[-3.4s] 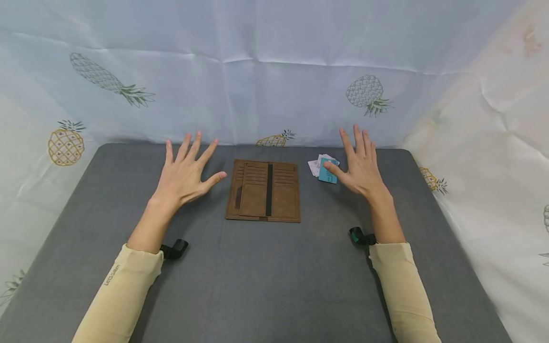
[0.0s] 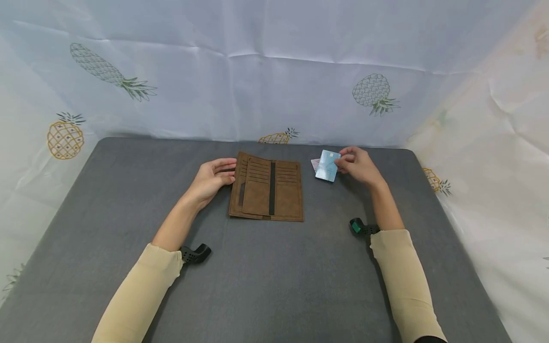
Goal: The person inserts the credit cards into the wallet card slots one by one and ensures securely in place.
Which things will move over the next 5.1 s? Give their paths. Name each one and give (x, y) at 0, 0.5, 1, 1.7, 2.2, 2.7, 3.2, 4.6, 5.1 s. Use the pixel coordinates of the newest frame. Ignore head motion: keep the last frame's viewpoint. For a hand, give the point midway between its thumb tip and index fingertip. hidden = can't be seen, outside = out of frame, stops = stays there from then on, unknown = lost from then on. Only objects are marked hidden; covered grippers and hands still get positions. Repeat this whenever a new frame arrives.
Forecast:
blue credit card: (328, 166) (311, 158) (295, 162) (287, 171) (287, 174) (286, 178) (286, 180) (287, 185) (287, 185)
right hand: (338, 156) (321, 148) (303, 150) (294, 159) (293, 165) (294, 175) (294, 177) (296, 177) (334, 158)

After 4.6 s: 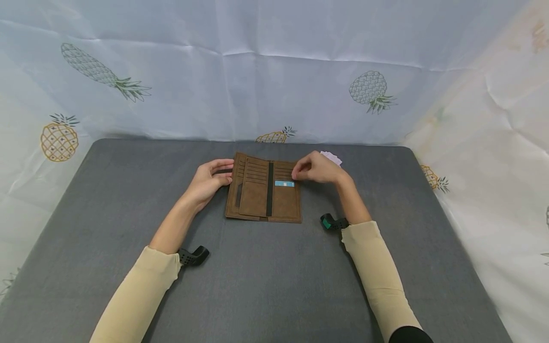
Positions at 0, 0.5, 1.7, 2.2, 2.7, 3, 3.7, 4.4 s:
pink floral card: hidden (329, 161) (333, 158) (332, 159) (329, 156) (321, 153) (281, 154) (260, 165)
right hand: (294, 176) (331, 156) (340, 156) (340, 155) (338, 149) (331, 146) (288, 145) (265, 157)

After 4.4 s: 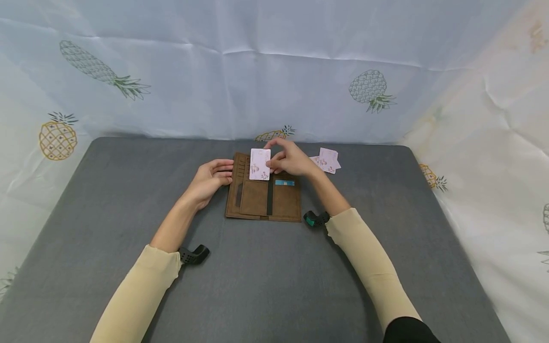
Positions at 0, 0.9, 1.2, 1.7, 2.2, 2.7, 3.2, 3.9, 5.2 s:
pink floral card: (260, 164) (256, 167) (255, 170) (256, 171) (255, 175) (254, 179) stops
right hand: (265, 157) (258, 160) (257, 162) (260, 166) (260, 174) (258, 179) (259, 179) (309, 148) (336, 158)

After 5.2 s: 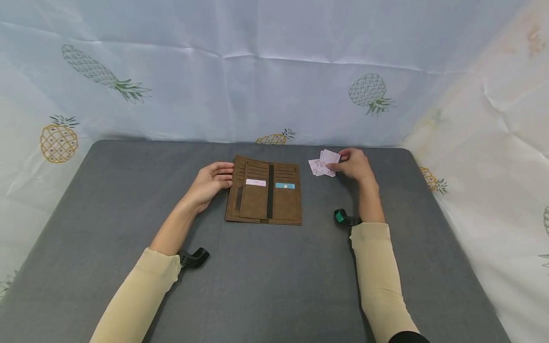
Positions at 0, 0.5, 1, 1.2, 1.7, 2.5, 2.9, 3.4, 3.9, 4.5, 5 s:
pink floral card: (329, 161) (326, 161) (309, 158) (300, 161) (289, 166) (286, 169) (285, 172) (285, 176) stops
right hand: (336, 161) (337, 154) (320, 149) (310, 151) (297, 155) (293, 161) (292, 167) (292, 172) (294, 176) stops

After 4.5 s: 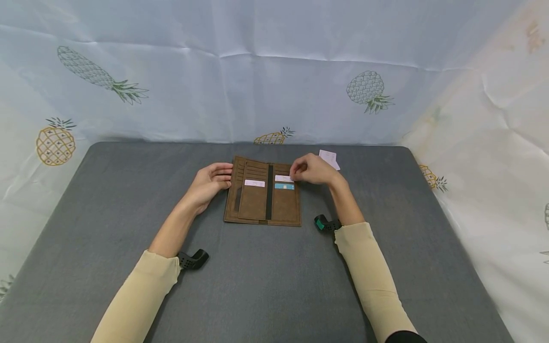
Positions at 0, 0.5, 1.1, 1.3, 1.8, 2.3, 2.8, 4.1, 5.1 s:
pink floral card: (328, 159) (328, 159) (327, 160) (327, 160) (327, 159) (325, 157) (312, 153) (267, 164) (257, 166)
right hand: (291, 178) (290, 179) (317, 154) (330, 153) (332, 156) (335, 148) (322, 143) (277, 153) (265, 159)

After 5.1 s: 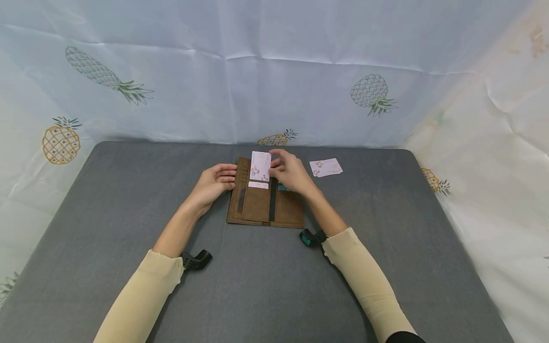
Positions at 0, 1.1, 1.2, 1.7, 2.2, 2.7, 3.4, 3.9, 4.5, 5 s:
pink floral card: (260, 167) (259, 174) (259, 174) (259, 176) stops
right hand: (268, 161) (266, 173) (266, 173) (265, 176) (265, 180) (264, 179) (300, 153) (335, 159) (334, 165) (338, 162)

